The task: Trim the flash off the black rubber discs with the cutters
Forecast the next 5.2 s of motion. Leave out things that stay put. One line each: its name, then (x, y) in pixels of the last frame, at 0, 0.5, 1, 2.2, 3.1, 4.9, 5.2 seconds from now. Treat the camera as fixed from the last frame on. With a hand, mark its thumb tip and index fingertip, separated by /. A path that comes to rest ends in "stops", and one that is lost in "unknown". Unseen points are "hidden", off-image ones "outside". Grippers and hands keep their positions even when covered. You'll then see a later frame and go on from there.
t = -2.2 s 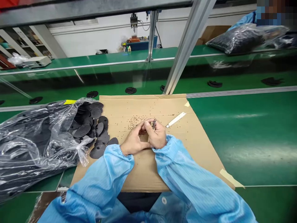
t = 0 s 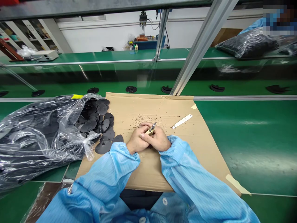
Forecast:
yellow-handled cutters: (151, 129) (151, 129) (152, 129) (151, 128) (151, 128) hidden (155, 105)
curved black part with prongs: (166, 90) (166, 90) (166, 90) (166, 90) (166, 90) hidden (140, 111)
left hand: (153, 137)/(152, 135) (153, 137)/(152, 135) (153, 137)/(152, 135) (151, 138)/(149, 136) (152, 137)/(150, 135) (149, 125)/(146, 123) (135, 116)/(147, 123)

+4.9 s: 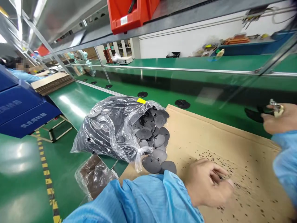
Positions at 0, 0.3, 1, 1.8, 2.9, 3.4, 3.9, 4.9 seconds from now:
yellow-handled cutters: hidden (289, 175) (265, 198) (247, 189) (250, 190) (239, 186) (232, 184) (229, 187)
curved black part with prongs: hidden (237, 168) (281, 211) (279, 212) (280, 211) (275, 204) (284, 220) (273, 214)
left hand: (234, 185)/(227, 176) (208, 155)/(233, 181) (231, 181)/(226, 163) (232, 181)/(223, 161) (234, 180)/(220, 158) (225, 176)/(220, 164) (223, 181)/(234, 176) (216, 179)/(227, 174)

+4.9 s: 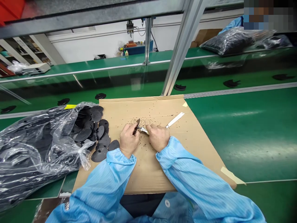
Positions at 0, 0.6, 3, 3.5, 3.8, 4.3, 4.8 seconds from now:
yellow-handled cutters: (144, 130) (153, 123) (123, 109) (143, 131) (147, 124) (156, 119) (152, 121)
curved black part with prongs: (136, 126) (131, 121) hidden (132, 125) (125, 121) (129, 122) (131, 124)
black oval rubber disc: hidden hidden (110, 114) (127, 121) (134, 127) (142, 122) (140, 129)
left hand: (135, 130)/(138, 124) (135, 123)/(132, 122) unknown
right hand: (150, 129)/(148, 130) (150, 125)/(149, 123) (114, 114)/(116, 112) (139, 129)/(136, 127) (138, 125)/(139, 119) (145, 120)/(147, 118) (143, 123)/(144, 122)

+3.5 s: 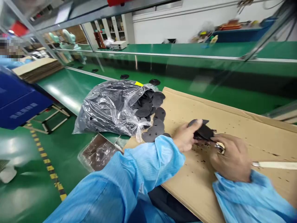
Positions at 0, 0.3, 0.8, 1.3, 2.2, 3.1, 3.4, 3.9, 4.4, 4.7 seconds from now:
yellow-handled cutters: (220, 147) (231, 144) (258, 148) (244, 144) (233, 146) (231, 145) (233, 146) (236, 145) (238, 146) (239, 146)
curved black part with prongs: (204, 132) (194, 123) (201, 127) (203, 130) (202, 128) (202, 129) (201, 129) (201, 131) (204, 137) (206, 138)
black oval rubber disc: (197, 125) (204, 136) (222, 136) (213, 143) (216, 135) (214, 137) (214, 137) (213, 135) (213, 140) (211, 139)
left hand: (204, 120)/(204, 123) (210, 130)/(201, 121) (212, 128)/(206, 125) (216, 136)/(205, 126) (219, 135)/(211, 127) (221, 138)/(213, 129) (220, 137)/(212, 130) (222, 138)/(214, 131) (221, 144)/(214, 137) (222, 145)/(214, 138)
right hand: (212, 142)/(210, 138) (216, 137)/(217, 131) (233, 137)/(234, 137) (226, 140)/(224, 138) (218, 139)/(217, 143) (217, 139)/(220, 148) (218, 139)/(221, 148) (221, 138)/(219, 142) (220, 139)/(218, 137) (224, 137)/(218, 138)

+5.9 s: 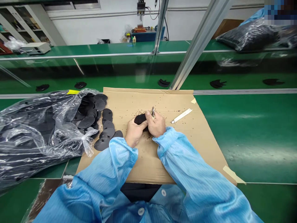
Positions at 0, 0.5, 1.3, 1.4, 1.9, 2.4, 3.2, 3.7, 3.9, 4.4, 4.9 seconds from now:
yellow-handled cutters: (153, 113) (160, 116) (160, 120) (159, 120) (153, 125) (153, 125) (156, 121) (159, 104) (150, 85) (139, 76) (152, 80)
curved black part with prongs: (140, 120) (142, 119) (142, 119) (142, 119) (142, 120) (142, 121) (141, 120) (143, 108) (141, 90) (123, 85) (123, 85)
black oval rubber disc: (142, 119) (144, 117) (141, 117) (141, 118) (142, 119) (142, 119) (141, 119) (144, 106) (141, 89) (123, 84) (123, 84)
curved black part with prongs: (163, 83) (163, 83) (163, 83) (163, 83) (163, 83) (163, 83) (163, 83) (163, 83) (157, 82) (149, 80) (146, 79)
left hand: (150, 120)/(146, 116) (148, 119)/(146, 113) (142, 114)/(143, 115) (143, 115)/(144, 116) (142, 114)/(144, 113) (143, 113)/(146, 114) (143, 114)/(142, 113) (140, 114)/(133, 110) (140, 116)/(135, 111) (141, 118)/(140, 113) (144, 120)/(144, 115)
right hand: (147, 111)/(146, 116) (148, 116)/(148, 115) (148, 119)/(146, 114) (148, 119)/(146, 115) (146, 122)/(142, 120) (146, 121)/(143, 122) (149, 119)/(145, 116) (148, 104)/(149, 105) (144, 88)/(146, 88) (138, 80)/(140, 78) (150, 84)/(153, 82)

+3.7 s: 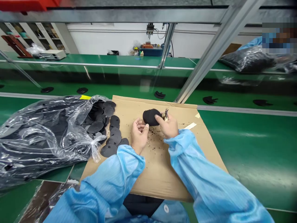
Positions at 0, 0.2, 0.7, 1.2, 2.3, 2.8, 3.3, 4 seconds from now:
yellow-handled cutters: (166, 116) (157, 97) (146, 87) (157, 92) (161, 129) (160, 130) (160, 130) (157, 132)
curved black part with prongs: (151, 118) (149, 102) (132, 95) stops
black oval rubber disc: (152, 116) (149, 100) (132, 94) stops
curved black part with prongs: (160, 95) (159, 95) (157, 94) (156, 94) (145, 125) (145, 127) (145, 126) (142, 126)
left hand: (147, 124)/(141, 119) (147, 126)/(142, 120) (148, 128)/(147, 123) (150, 129)/(151, 125) (146, 122)/(145, 119) (147, 123)/(147, 122) (147, 122)/(145, 121) (144, 122)/(144, 120)
right hand: (155, 115)/(156, 116) (152, 99)/(153, 99) (145, 92)/(147, 90) (155, 95)/(159, 94) (161, 129)/(158, 127) (160, 131)/(158, 128) (161, 132)/(157, 129) (157, 134)/(153, 131)

